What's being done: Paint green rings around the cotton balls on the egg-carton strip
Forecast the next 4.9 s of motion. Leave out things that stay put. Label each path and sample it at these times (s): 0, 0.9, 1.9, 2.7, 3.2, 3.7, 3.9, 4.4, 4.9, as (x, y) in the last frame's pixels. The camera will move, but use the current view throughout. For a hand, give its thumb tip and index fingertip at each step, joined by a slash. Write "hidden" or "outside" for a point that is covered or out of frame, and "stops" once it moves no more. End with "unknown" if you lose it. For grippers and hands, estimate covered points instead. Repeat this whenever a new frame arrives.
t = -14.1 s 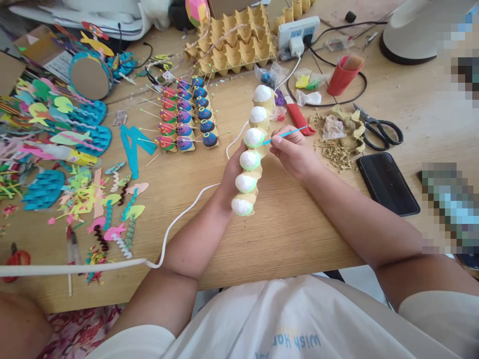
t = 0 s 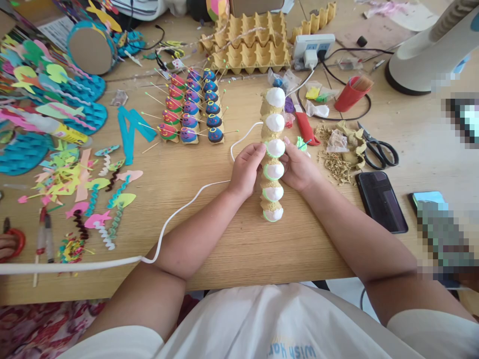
left hand: (265, 142)/(265, 152) (264, 136)/(266, 152) (266, 140)/(268, 149) (276, 148)/(274, 149) (270, 142)/(269, 151) (273, 149)/(273, 148) (273, 148)/(272, 147) (272, 149)/(271, 148) (270, 146)/(269, 152)

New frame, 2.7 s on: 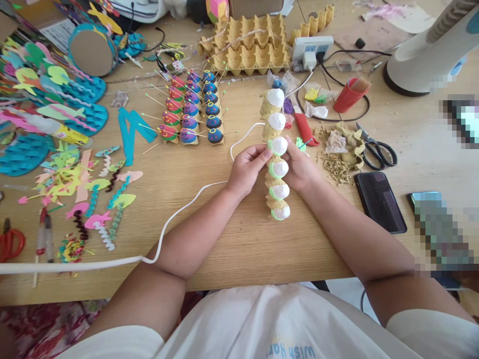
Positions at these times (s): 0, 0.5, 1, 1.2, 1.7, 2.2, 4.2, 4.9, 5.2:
egg-carton strip with white balls: (277, 156) (276, 156) (279, 156) (278, 156) (278, 156) (277, 157) (275, 158) (272, 158) (266, 158)
left hand: (275, 149)/(273, 149) (269, 143)/(269, 151) (273, 149)/(273, 148) (272, 149)/(272, 148) (271, 150)/(270, 149) (269, 146)/(268, 153) (266, 144)/(267, 155) (264, 138)/(272, 149) (257, 135)/(267, 152)
right hand: (287, 125)/(282, 150) (285, 125)/(281, 150) (283, 127)/(279, 149) (286, 125)/(280, 147) (286, 125)/(284, 152) (285, 125)/(280, 150) (282, 128)/(280, 149) (285, 127)/(281, 151) (277, 135)/(282, 153)

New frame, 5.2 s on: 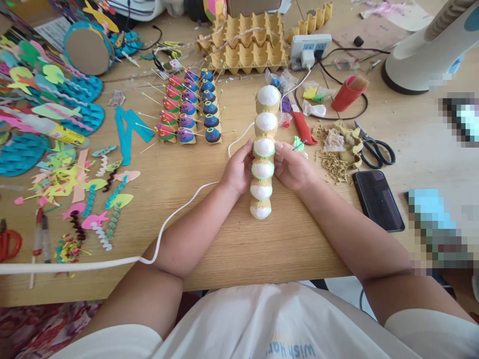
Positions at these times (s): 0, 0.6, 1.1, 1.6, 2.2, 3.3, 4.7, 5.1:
left hand: (254, 134)/(265, 151) (261, 136)/(271, 156) (260, 134)/(272, 153) (261, 136)/(273, 156) (257, 137)/(272, 144) (253, 137)/(269, 140) (254, 138)/(266, 141) (254, 142)/(262, 142)

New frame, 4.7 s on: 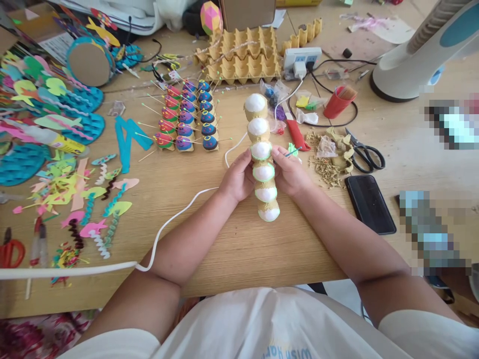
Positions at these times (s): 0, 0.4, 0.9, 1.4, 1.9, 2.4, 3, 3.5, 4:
egg-carton strip with white balls: (262, 161) (262, 162) (261, 164) (259, 165) (262, 165) (267, 163) (272, 163) (259, 162) (258, 163)
left hand: (249, 145)/(260, 148) (249, 149)/(257, 149) (247, 147)/(261, 148) (246, 145)/(260, 149) (249, 141)/(261, 149) (262, 150)/(260, 153) (262, 149)/(263, 154) (249, 140)/(260, 150) (247, 140)/(258, 155)
right hand: (270, 145)/(269, 153) (269, 150)/(268, 154) (268, 152)/(268, 157) (266, 155)/(265, 157) (265, 156)/(266, 157) (270, 151)/(271, 152) (275, 145)/(273, 151) (296, 126)/(285, 142) (269, 151)/(278, 152)

